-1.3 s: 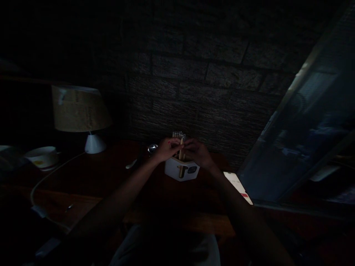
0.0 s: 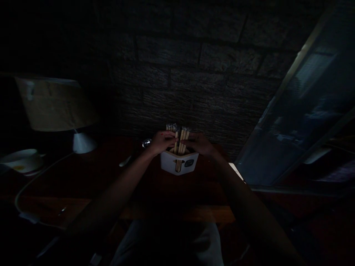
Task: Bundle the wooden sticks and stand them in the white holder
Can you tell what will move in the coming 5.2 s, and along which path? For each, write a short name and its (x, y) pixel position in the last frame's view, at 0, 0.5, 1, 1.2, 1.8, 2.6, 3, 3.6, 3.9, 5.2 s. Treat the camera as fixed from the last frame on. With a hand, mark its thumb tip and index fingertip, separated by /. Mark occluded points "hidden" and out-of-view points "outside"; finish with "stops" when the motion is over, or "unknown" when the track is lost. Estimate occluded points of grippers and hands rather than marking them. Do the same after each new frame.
right hand: (181, 142)/(177, 139) (181, 143)/(178, 140) (181, 143)/(179, 139) (181, 143)/(179, 139) (181, 144)/(179, 140) (180, 145)/(179, 141) (181, 145)/(179, 142) (180, 142)/(177, 139) (183, 135)/(181, 127) (183, 137)/(182, 138)

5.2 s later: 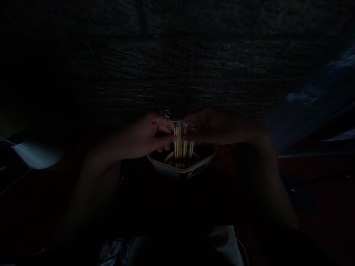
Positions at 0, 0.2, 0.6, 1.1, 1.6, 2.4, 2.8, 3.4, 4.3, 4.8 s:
left hand: (177, 141)/(177, 142) (178, 141)/(178, 141) (181, 141)/(181, 141) (181, 135)/(181, 135) (183, 140)/(187, 138) (179, 141)/(181, 144) stops
right hand: (185, 139)/(183, 140) (187, 141)/(184, 140) (188, 138)/(184, 137) (199, 135)/(193, 133) (191, 136)/(185, 137) (182, 134)/(178, 131) (182, 134)/(179, 135) (182, 137)/(179, 135) (187, 134)/(180, 119) (183, 136)/(178, 131)

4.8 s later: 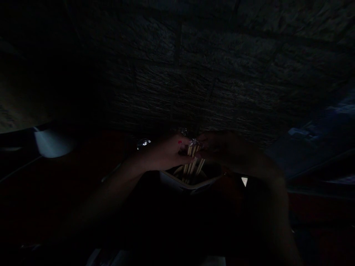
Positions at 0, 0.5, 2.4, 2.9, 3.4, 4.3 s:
right hand: (197, 154)/(192, 148) (200, 154)/(198, 154) (207, 160)/(203, 157) (215, 149)/(213, 146) (202, 157)/(201, 152) unknown

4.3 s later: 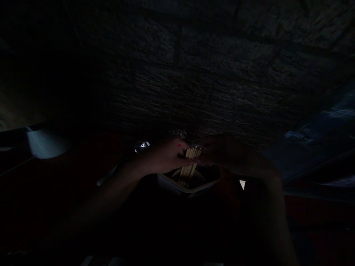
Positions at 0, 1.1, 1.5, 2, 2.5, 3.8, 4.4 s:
left hand: (196, 163)/(186, 165) (195, 162)/(192, 165) (195, 162)/(190, 164) (197, 164)/(195, 161) (194, 155)/(192, 157) (190, 155)/(192, 160) (191, 156)/(190, 162)

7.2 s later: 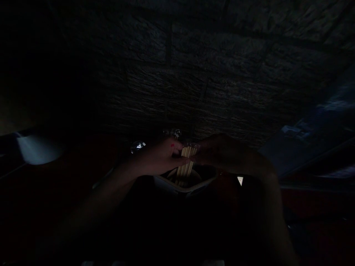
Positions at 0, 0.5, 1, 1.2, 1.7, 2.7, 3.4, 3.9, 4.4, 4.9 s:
bundle of metal-capped wooden sticks: (173, 134) (173, 134) (173, 134) (173, 134) (173, 134) (166, 147) stops
right hand: (193, 157)/(193, 163) (193, 161)/(193, 166) (195, 162)/(193, 163) (200, 160)/(194, 157) (193, 130)/(188, 126) (187, 126)/(179, 136) (186, 130)/(177, 138) stops

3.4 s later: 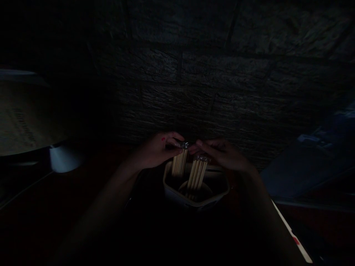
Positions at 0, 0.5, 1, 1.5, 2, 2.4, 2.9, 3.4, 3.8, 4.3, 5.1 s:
left hand: (185, 151)/(186, 143) (186, 150)/(187, 145) (186, 153)/(187, 145) (186, 153)/(188, 146) (186, 153)/(187, 145) (185, 153)/(185, 144) (186, 155)/(187, 144) (178, 157)/(179, 154) (178, 156)/(177, 160) (177, 151)/(180, 150) (179, 152)/(180, 150)
right hand: (197, 144)/(188, 150) (196, 145)/(186, 152) (196, 144)/(186, 152) (196, 145)/(186, 151) (196, 144)/(186, 152) (198, 142)/(186, 152) (197, 141)/(186, 153) (195, 149)/(190, 139) (192, 159)/(185, 153) (186, 163)/(179, 158) (185, 163)/(179, 158)

